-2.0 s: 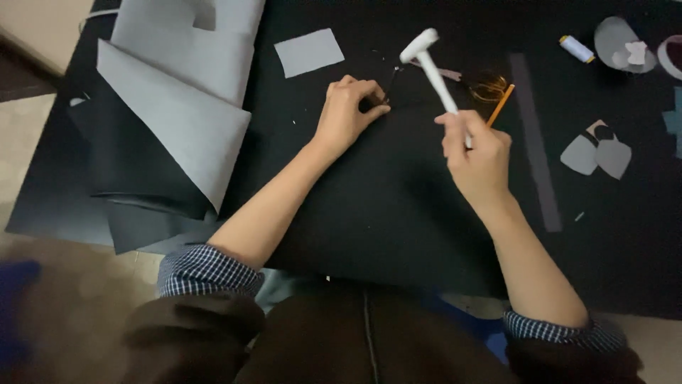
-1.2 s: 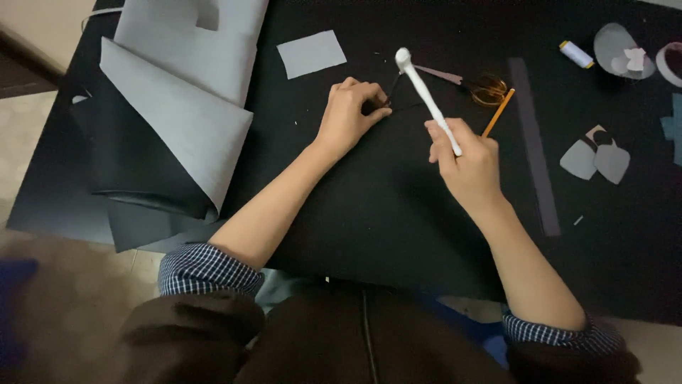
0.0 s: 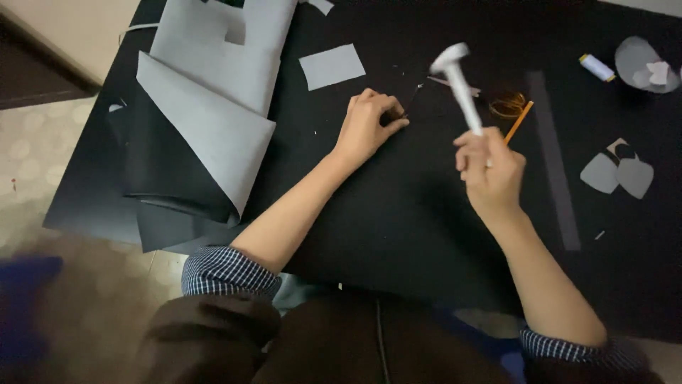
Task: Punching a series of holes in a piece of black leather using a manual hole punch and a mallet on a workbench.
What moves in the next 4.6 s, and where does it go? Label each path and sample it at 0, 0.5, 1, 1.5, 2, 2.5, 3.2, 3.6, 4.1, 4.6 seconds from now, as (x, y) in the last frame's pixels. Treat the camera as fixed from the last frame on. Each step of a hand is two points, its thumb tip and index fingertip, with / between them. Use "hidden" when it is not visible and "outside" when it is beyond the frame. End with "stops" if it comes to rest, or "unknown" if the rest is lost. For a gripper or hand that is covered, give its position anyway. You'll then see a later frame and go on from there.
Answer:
white mallet: (464, 94) (474, 90) (469, 91) (445, 106) (429, 114) (444, 102) (472, 88) (479, 86) (481, 84) (483, 98)
right hand: (473, 137)/(459, 147) (478, 136)/(463, 151) (484, 134)/(466, 149) (458, 136)/(452, 140) (443, 146)/(446, 144) (450, 139)/(454, 146) (477, 133)/(470, 147) (483, 131)/(472, 139) (484, 130)/(471, 137) (486, 124)/(489, 108)

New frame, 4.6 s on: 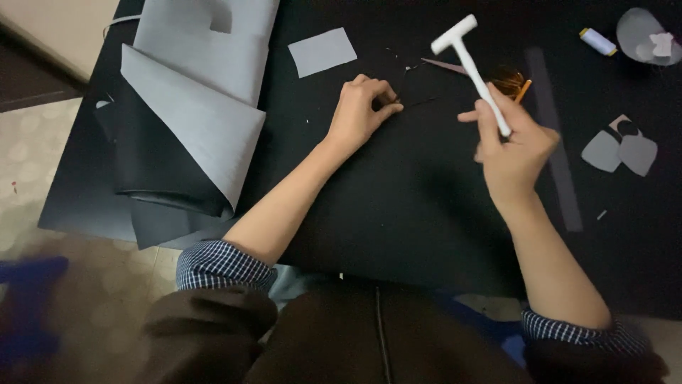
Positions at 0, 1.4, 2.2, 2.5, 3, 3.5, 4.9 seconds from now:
white mallet: (476, 77) (467, 142) (475, 138) (468, 142) (476, 141) stops
thin metal hole punch: (402, 84) (428, 131) (442, 126) (440, 122) (447, 120) (447, 120) (442, 125)
left hand: (401, 109)/(394, 102) (414, 150)/(421, 138) (416, 147)/(423, 135) (415, 148)/(424, 134) (414, 148)/(415, 77) (413, 147)/(421, 82) (411, 141)/(420, 89)
right hand: (481, 104)/(483, 88) (425, 116)/(433, 128) (453, 108)/(452, 131) (428, 119)/(437, 137) (431, 124)/(433, 131) (434, 122)/(437, 126) (431, 132)/(433, 133)

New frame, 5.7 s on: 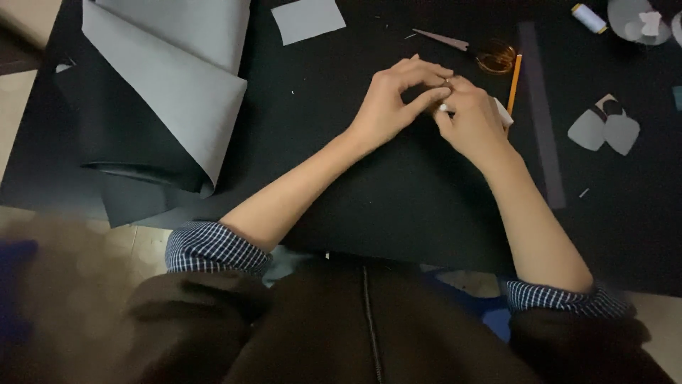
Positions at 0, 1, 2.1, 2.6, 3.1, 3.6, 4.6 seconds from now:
white mallet: (475, 111) (553, 17) (452, 50) (451, 50) (463, 44) (468, 43) (461, 47)
thin metal hole punch: (444, 84) (420, 70) (405, 54) stops
left hand: (445, 92)/(450, 84) (417, 91)/(417, 83) (406, 79)/(399, 76) stops
right hand: (435, 108)/(432, 112) (545, 52)/(536, 33) (475, 83)/(460, 90) (479, 85)/(460, 82) (493, 82)/(469, 82) (500, 83)/(478, 103) (492, 80)/(473, 77)

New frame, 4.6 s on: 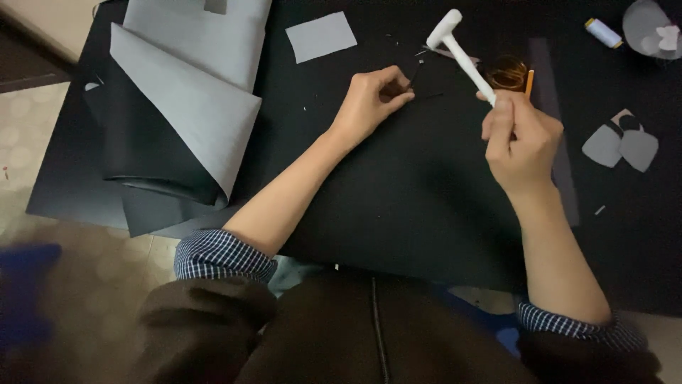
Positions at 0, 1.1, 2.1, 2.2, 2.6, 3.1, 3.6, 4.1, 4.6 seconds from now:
white mallet: (469, 66) (471, 65) (459, 70) (463, 65) (456, 73) (497, 72) (505, 94) (488, 113) (472, 129)
thin metal hole punch: (413, 76) (414, 75) (415, 74) (414, 75) (414, 74) (415, 78) (410, 73) (418, 101) (426, 111)
left hand: (414, 96)/(407, 92) (413, 96)/(404, 93) (413, 96)/(409, 92) (413, 97)/(408, 93) (412, 95)/(408, 92) (414, 95)/(405, 93) (412, 93)/(404, 89) (432, 118)/(425, 117) (416, 121)/(428, 108)
right hand: (500, 99)/(481, 96) (502, 101)/(483, 95) (489, 101)/(481, 102) (496, 99)/(486, 91) (488, 103)/(477, 104) (529, 82)/(517, 76) (539, 78)/(520, 78) (427, 99)/(442, 72) (427, 107)/(430, 122)

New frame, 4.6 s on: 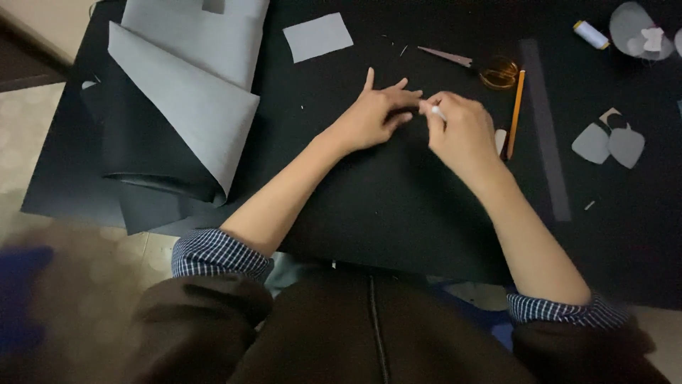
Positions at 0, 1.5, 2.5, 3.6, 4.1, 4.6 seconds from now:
thin metal hole punch: (422, 109) (439, 108) (443, 105) (435, 109) (439, 102) (440, 99)
left hand: (412, 119)/(423, 106) (408, 130)/(433, 107) (412, 132)/(413, 65) (411, 133)/(416, 70) (404, 122)/(425, 83) (426, 118)/(439, 101)
right hand: (423, 104)/(426, 120) (436, 99)/(430, 110) (440, 97)/(437, 104) (424, 116)/(432, 116) (435, 106)/(429, 114) (430, 101)/(432, 114)

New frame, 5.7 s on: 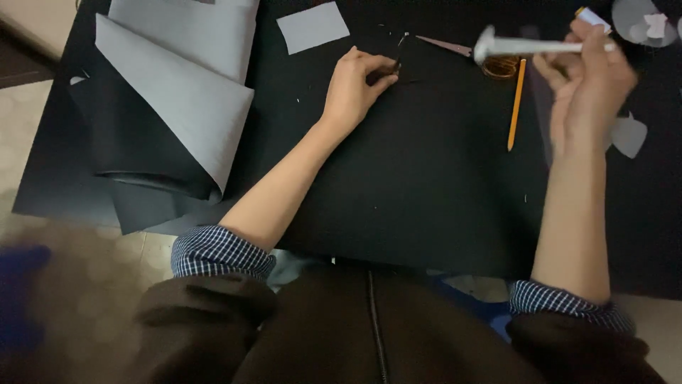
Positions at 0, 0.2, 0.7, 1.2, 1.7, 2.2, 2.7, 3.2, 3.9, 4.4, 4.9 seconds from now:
white mallet: (535, 47) (507, 53) (458, 25) (480, 21) (493, 13) (464, 36) (476, 47) (517, 79) (497, 61) (498, 60) (502, 56)
thin metal hole punch: (400, 52) (401, 51) (401, 54) (402, 54) (402, 55) (401, 53) (415, 83) (428, 101) (427, 99) (428, 96) (428, 88)
left hand: (397, 76)/(396, 68) (396, 77)/(397, 65) (396, 79)/(396, 71) (398, 78)/(395, 72) (397, 79)/(395, 71) (397, 79)/(396, 73) (410, 98)/(409, 91) (421, 116)/(420, 111) (420, 113)/(421, 109) (420, 113)/(421, 109) (418, 110)/(423, 102)
right hand: (595, 37)/(579, 29) (546, 50)/(540, 36) (507, 56)/(488, 42) (529, 54)/(508, 37) (528, 54)/(512, 38) (514, 60)/(493, 50) (542, 47)/(527, 37) (557, 36)/(538, 53) (556, 39)/(530, 50) (550, 39)/(527, 51) (544, 40)/(523, 50)

